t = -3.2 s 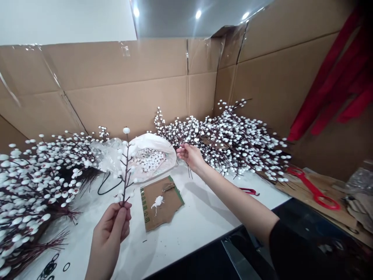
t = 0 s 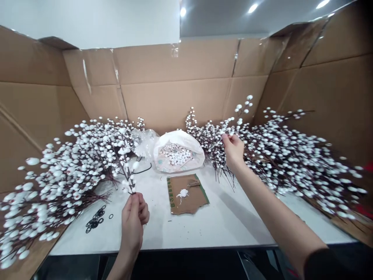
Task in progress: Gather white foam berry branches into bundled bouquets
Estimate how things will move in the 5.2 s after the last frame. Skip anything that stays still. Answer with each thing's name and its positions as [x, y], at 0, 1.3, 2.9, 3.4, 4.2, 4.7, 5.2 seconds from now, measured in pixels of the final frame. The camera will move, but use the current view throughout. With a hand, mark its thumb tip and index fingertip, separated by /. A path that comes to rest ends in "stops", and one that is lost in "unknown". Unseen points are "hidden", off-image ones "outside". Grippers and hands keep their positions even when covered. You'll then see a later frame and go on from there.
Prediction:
bunch of white berry branches: [126, 167] [134, 169] [142, 172] [145, 177] [134, 168] [139, 167] [141, 165]
left hand: [139, 193]/[143, 203] [148, 196]/[148, 210] [156, 198]/[158, 196] [158, 204]/[160, 198] [147, 195]/[148, 188] [149, 195]/[153, 198] [151, 196]/[154, 199]

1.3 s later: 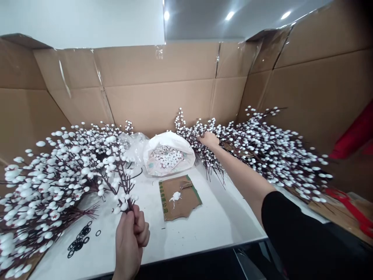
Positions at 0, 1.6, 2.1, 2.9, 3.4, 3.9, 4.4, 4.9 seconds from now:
bunch of white berry branches: [121, 177] [130, 179] [134, 185] [121, 176] [126, 175] [129, 172] [128, 174] [121, 177]
left hand: [137, 206]/[138, 221] [147, 207]/[149, 204] [149, 213]/[152, 205] [137, 204]/[138, 196] [139, 204]/[144, 207] [141, 205]/[144, 208] [141, 206]/[145, 210] [137, 205]/[142, 209]
right hand: [200, 135]/[203, 133] [161, 227]/[155, 234] [152, 225]/[151, 240] [180, 178]/[180, 184] unknown

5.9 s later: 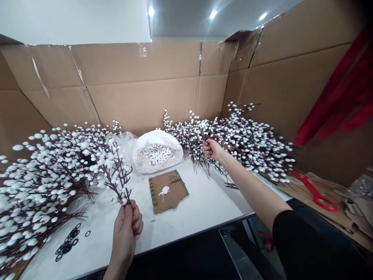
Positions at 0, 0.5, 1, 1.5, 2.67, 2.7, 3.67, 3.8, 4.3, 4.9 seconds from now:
bunch of white berry branches: [117, 175] [115, 173] [114, 175] [117, 174] [121, 175] [121, 176] [127, 162] [134, 162] [135, 166] [156, 167]
white berry branch: hidden hidden [207, 109] [195, 114] [225, 94] [224, 93] [212, 114] [210, 118] [237, 116] [213, 124]
white berry branch: hidden hidden hidden hidden [204, 107] [203, 107] [175, 136] [169, 142] [189, 137] [173, 149]
left hand: [132, 203]/[136, 206] [127, 203]/[135, 205] [127, 204]/[134, 205] [130, 202]/[137, 205] [136, 202]/[140, 210] [136, 201]/[139, 210] [145, 190]/[151, 197] [150, 191]/[156, 197] [150, 191]/[153, 191] [162, 194]/[166, 199]
right hand: [202, 140]/[199, 141] [202, 141]/[203, 142] [201, 131]/[205, 134] [194, 128]/[196, 127] [215, 124]/[222, 124] [214, 125]/[223, 125] unknown

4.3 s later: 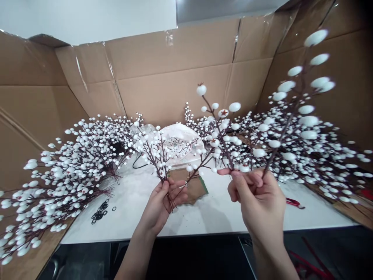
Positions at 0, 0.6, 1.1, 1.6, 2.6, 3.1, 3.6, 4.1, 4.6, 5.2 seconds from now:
bunch of white berry branches: [157, 156] [178, 159] [170, 161] [168, 162] [156, 163] [162, 162] [167, 161] [153, 164] [171, 165] [172, 166]
white berry branch: [294, 105] [253, 116] [284, 102] [265, 100] [219, 143] [246, 160] [249, 161] [243, 159] [223, 146] [227, 143]
white berry branch: [219, 131] [199, 142] [196, 146] [194, 153] [164, 151] [189, 144] [186, 154] [193, 156] hidden hidden
left hand: [171, 181]/[173, 182] [182, 186]/[187, 192] [178, 188]/[180, 199] [174, 190]/[174, 194] [178, 190]/[177, 189] [177, 190]/[181, 188] [181, 192]/[182, 191] [178, 192]/[181, 193] [184, 195]/[190, 190] [188, 202]/[191, 193]
right hand: [235, 171]/[255, 186] [221, 178]/[238, 190] [229, 178]/[250, 192] [241, 187]/[270, 199] [187, 201]/[190, 203] [192, 201]/[201, 207] [190, 201]/[208, 209] [188, 195]/[203, 200] [186, 194]/[197, 197] [193, 197]/[202, 201]

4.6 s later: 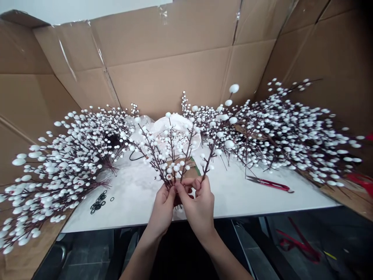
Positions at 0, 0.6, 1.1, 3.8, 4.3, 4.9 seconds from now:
bunch of white berry branches: [165, 156] [166, 156] [171, 156] [177, 154] stops
white berry branch: [217, 134] [221, 131] [216, 129] [240, 147] [236, 147] [217, 146]
right hand: [180, 183]/[190, 185] [186, 185]/[195, 189] [183, 186]/[192, 190] [185, 189]/[197, 190] [183, 189]/[195, 183] [186, 185]/[189, 177]

